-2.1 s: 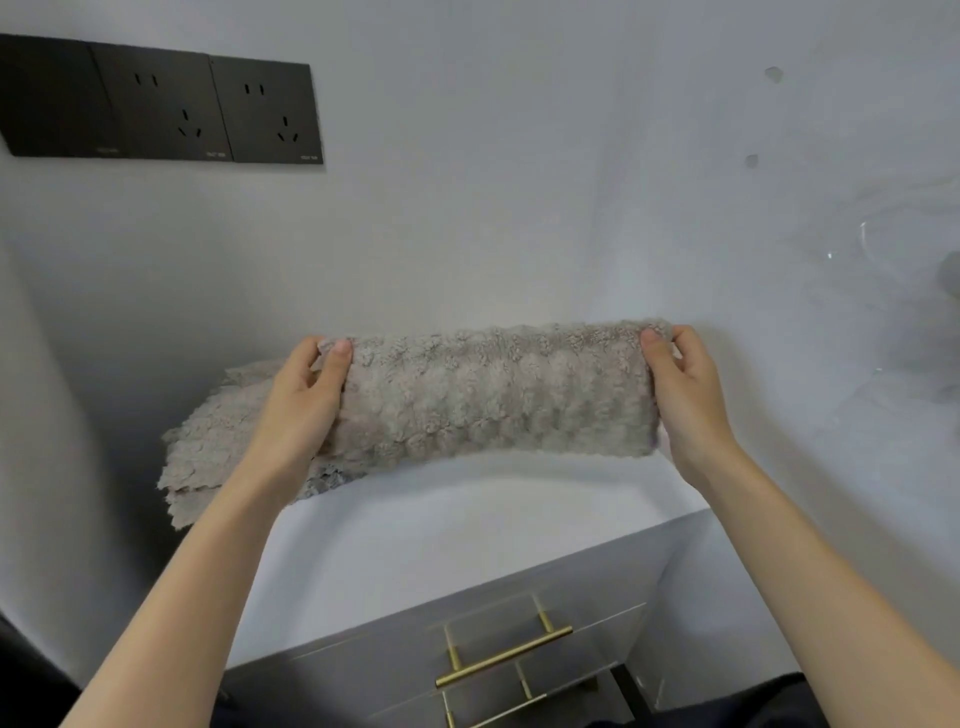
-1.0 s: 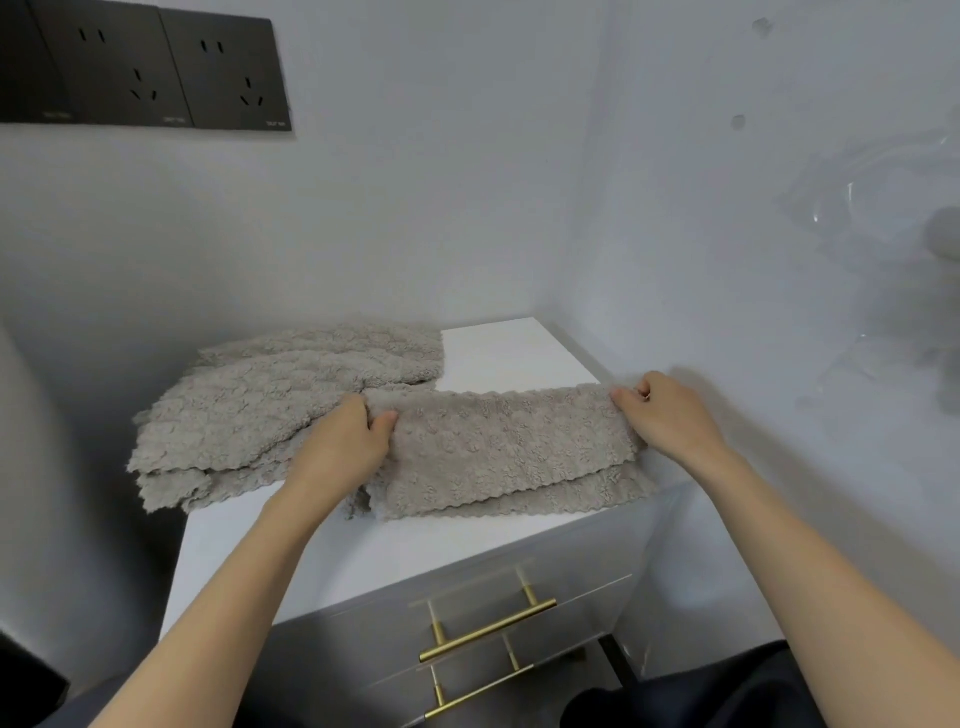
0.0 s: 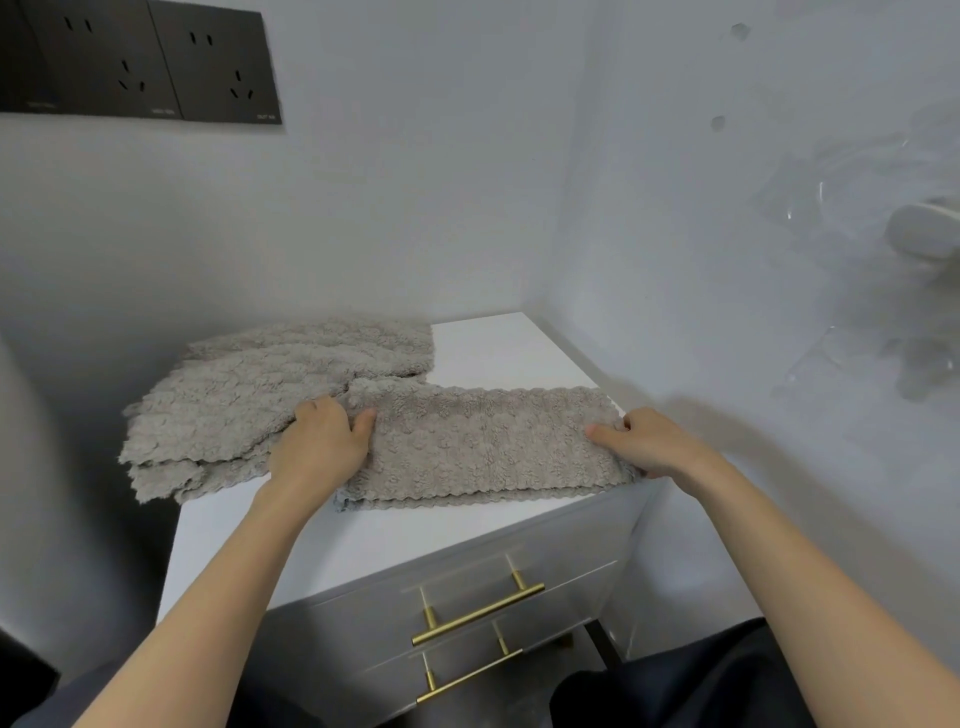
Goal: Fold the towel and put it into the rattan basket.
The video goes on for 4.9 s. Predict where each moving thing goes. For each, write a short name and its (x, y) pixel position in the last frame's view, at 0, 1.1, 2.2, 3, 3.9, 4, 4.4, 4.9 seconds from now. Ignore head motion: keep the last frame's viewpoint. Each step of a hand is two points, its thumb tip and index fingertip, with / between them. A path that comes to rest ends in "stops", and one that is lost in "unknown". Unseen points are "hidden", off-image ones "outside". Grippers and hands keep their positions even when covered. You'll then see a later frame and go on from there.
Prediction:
gray textured towel: (480, 443) (490, 448) (503, 454) (493, 409) (485, 401) stops
left hand: (370, 406)/(329, 427) (463, 447)/(451, 394) (422, 404)/(418, 387) (472, 432)/(424, 415) (461, 496)/(463, 451) (464, 487)/(458, 443) (455, 424)/(422, 459) (447, 422)/(406, 459)
right hand: (584, 425)/(621, 446) (483, 435)/(479, 394) (605, 424)/(618, 412) (499, 333)/(476, 301) (534, 470)/(510, 459) (536, 456)/(518, 441) (540, 434)/(536, 429) (522, 419)/(503, 410)

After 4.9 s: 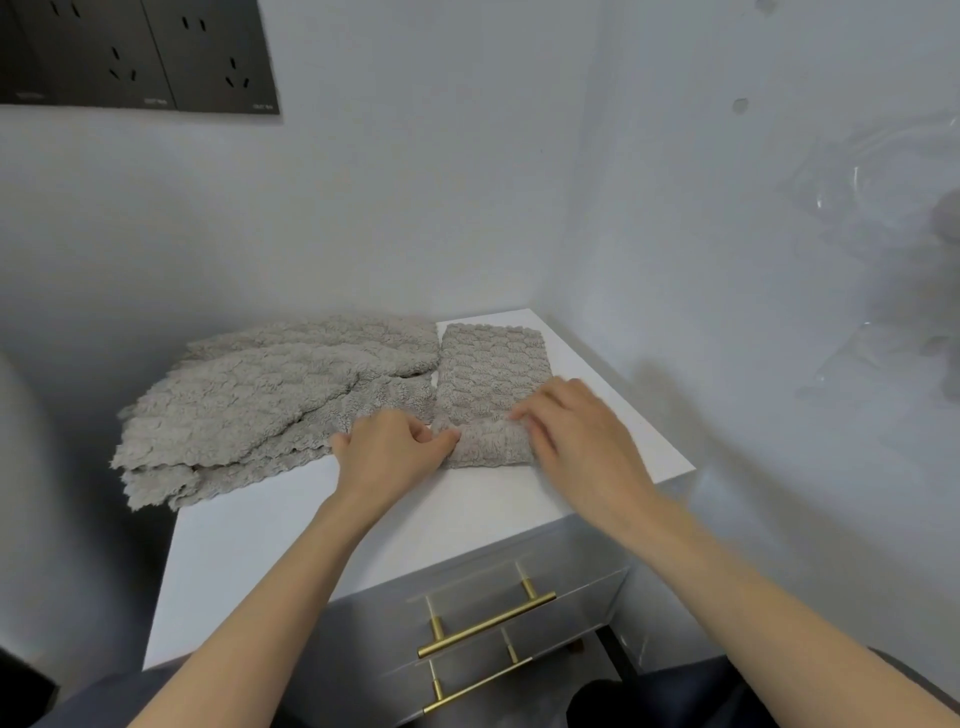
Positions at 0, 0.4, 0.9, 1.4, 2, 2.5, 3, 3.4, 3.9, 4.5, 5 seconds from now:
gray textured towel: (494, 402) (499, 404) (499, 402) (501, 408) (494, 409) (496, 406) (498, 406) (500, 404) (505, 420) (506, 409) (505, 418)
left hand: (453, 424)/(411, 463) (440, 419)/(413, 461) (456, 450)/(467, 414) (447, 418)/(425, 451) (448, 414)/(432, 441) (450, 414)/(434, 434) (450, 429)/(466, 417) (456, 427)/(460, 408) (457, 414)/(436, 441) (459, 413)/(439, 438) (463, 420)/(473, 415)
right hand: (532, 422)/(512, 412) (523, 471)/(496, 414) (546, 454)/(512, 413) (557, 422)/(542, 422) (537, 432)/(513, 403) (512, 456)/(495, 406) (555, 443)/(531, 399) (562, 427)/(539, 408) (559, 411)/(559, 417) (501, 451)/(478, 406) (550, 446)/(533, 398)

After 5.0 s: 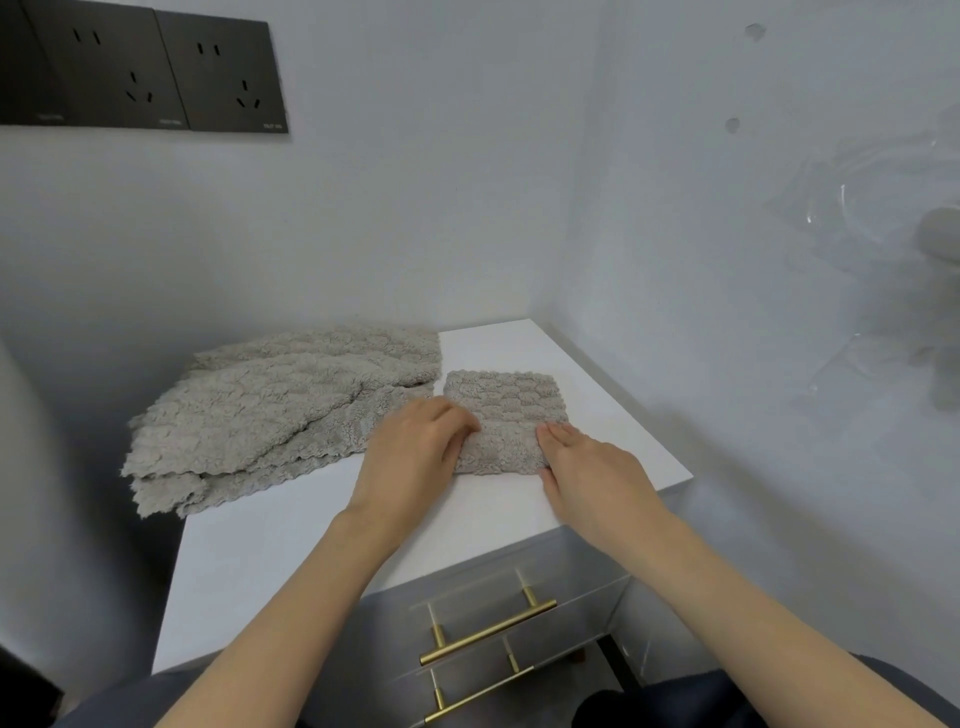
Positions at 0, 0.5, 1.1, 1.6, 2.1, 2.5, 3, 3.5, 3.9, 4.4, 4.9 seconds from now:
gray textured towel: (506, 426) (510, 426) (511, 437) (504, 430) (510, 434) (506, 431) (513, 448) (507, 455) (506, 465) (536, 419) (769, 551)
left hand: (465, 428)/(475, 424) (473, 444)/(477, 415) (464, 415)/(442, 420) (464, 417)/(444, 419) (465, 433)/(484, 422) (466, 452)/(481, 406) (473, 423)/(441, 442) (473, 438)/(441, 451) (473, 459)/(437, 459) (492, 393)/(495, 395) (725, 469)/(703, 465)
right hand: (550, 455)/(533, 407) (569, 436)/(548, 414) (573, 423)/(563, 399) (504, 463)/(494, 399) (542, 455)/(533, 395) (554, 447)/(525, 398) (550, 419)/(537, 433) (543, 439)/(569, 452) (543, 441)/(564, 465) (580, 402)/(576, 419) (776, 500)/(773, 493)

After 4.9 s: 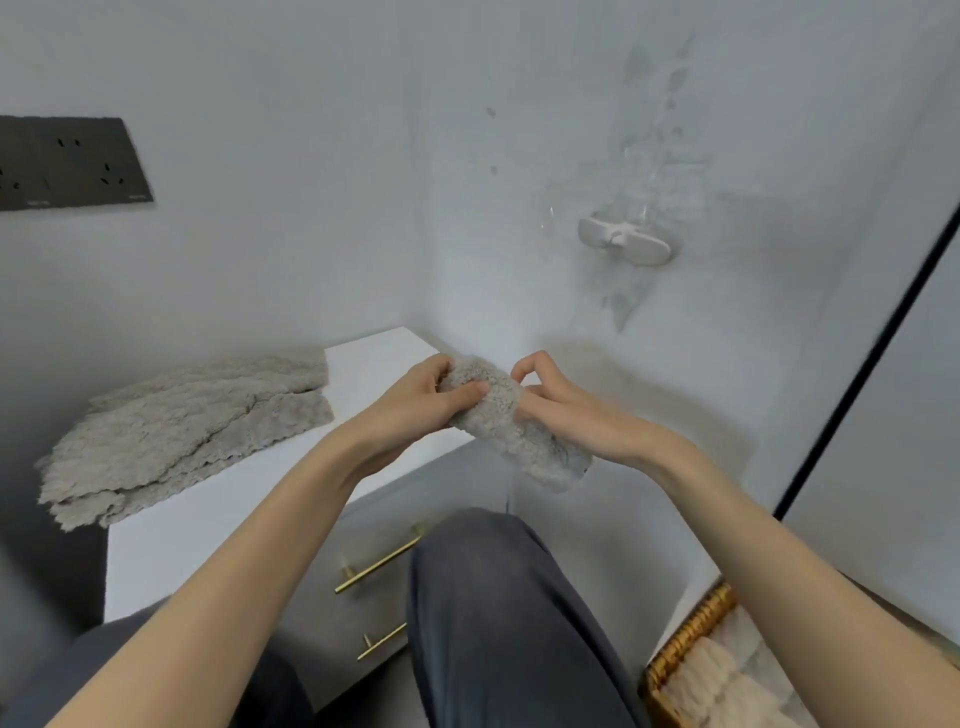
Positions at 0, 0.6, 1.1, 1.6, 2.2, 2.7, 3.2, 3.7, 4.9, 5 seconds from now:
gray textured towel: (513, 423) (779, 611) (838, 671) (791, 639) (743, 625) (738, 626) (741, 622) (766, 612) hidden hidden
left hand: (485, 383)/(480, 386) (768, 542)/(733, 540) (767, 611)/(759, 594) (755, 652)/(756, 641) (754, 654)/(755, 643) (748, 652)/(749, 644) (739, 640)/(739, 631) (730, 622)/(734, 614) (228, 410)/(243, 392) (196, 428)/(211, 406)
right hand: (506, 391)/(510, 390) (778, 590)/(764, 568) (843, 657)/(858, 666) (789, 634)/(801, 646) (749, 629)/(776, 627) (726, 647)/(757, 611) (744, 626)/(753, 602) (759, 622)/(746, 607) (362, 383)/(342, 372) (331, 391)/(314, 380)

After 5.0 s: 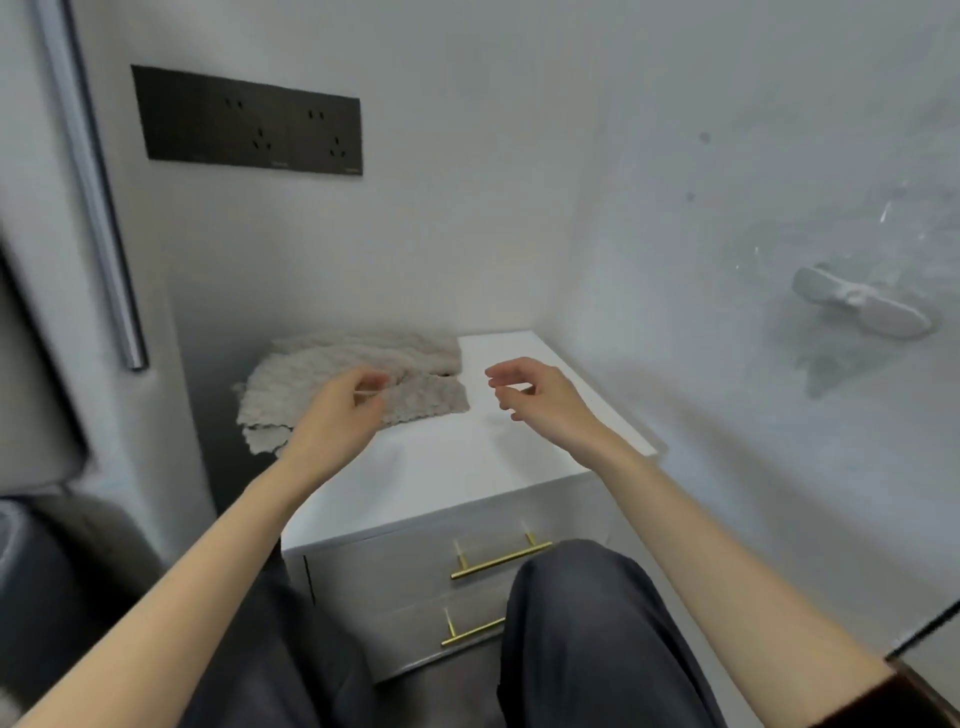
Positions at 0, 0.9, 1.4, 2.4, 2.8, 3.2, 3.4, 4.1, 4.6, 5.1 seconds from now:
gray textured towel: (312, 377) (363, 354) (390, 381) (457, 442) (457, 438) (463, 408) (466, 410) (507, 399) (519, 427) (527, 424)
left hand: (381, 393)/(392, 374) (350, 343)/(353, 349) (426, 383)/(429, 389) (428, 448)/(371, 454) (404, 421)/(381, 429) (376, 364)/(340, 354) (388, 390)/(373, 342) (408, 342)/(408, 364) (430, 375)/(406, 391) (440, 399)/(419, 416)
right hand: (500, 387)/(486, 373) (443, 415)/(426, 392) (457, 392)/(446, 367) (506, 388)/(535, 397) (521, 411)/(543, 411) (555, 368)/(565, 363) (544, 391)/(550, 354) (603, 343)/(602, 346) (598, 385)/(603, 375) (612, 387)/(618, 403)

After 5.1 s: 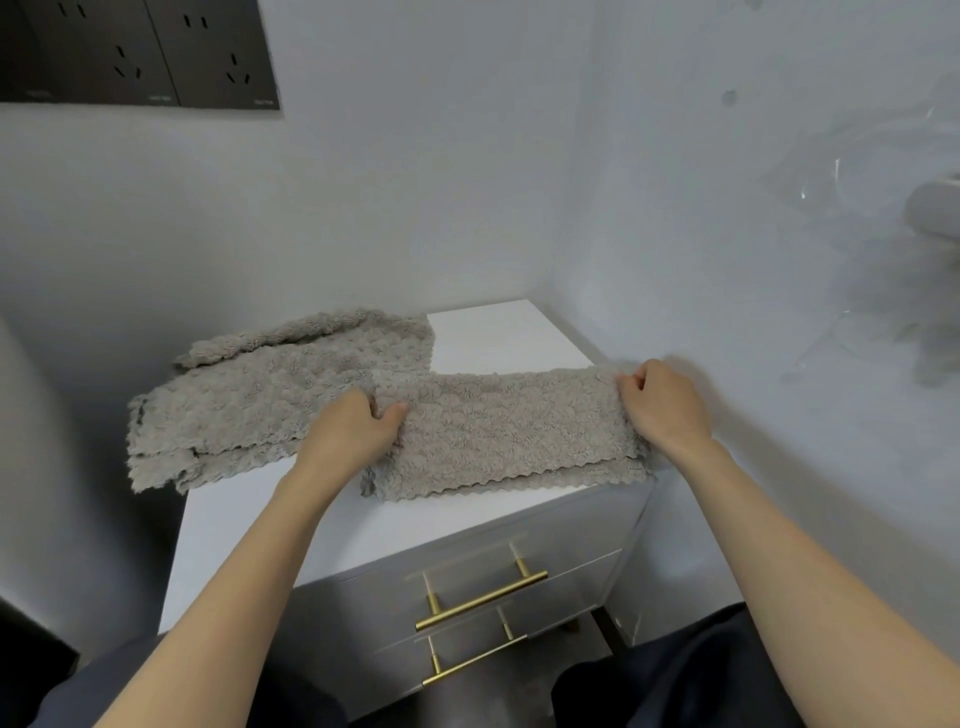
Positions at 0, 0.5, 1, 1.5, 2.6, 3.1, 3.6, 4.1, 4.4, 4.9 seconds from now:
gray textured towel: (510, 429) (507, 426) (500, 418) (499, 430) (500, 437) (508, 440) (519, 437) (522, 434) (512, 438) (500, 403)
left hand: (401, 399)/(369, 426) (392, 398)/(373, 377) (373, 358)/(372, 354) (378, 384)/(366, 373) (473, 406)/(463, 366) (463, 424)/(429, 381) (481, 402)/(453, 360) (466, 398)/(448, 369) (473, 424)/(436, 427) (479, 427)/(464, 377)
right hand: (625, 371)/(633, 390) (621, 363)/(627, 383) (634, 363)/(636, 383) (627, 397)/(642, 408) (512, 406)/(503, 374) (550, 418)/(551, 384) (616, 419)/(632, 410) (640, 405)/(644, 404) (592, 338)/(575, 325) (517, 340)/(490, 293)

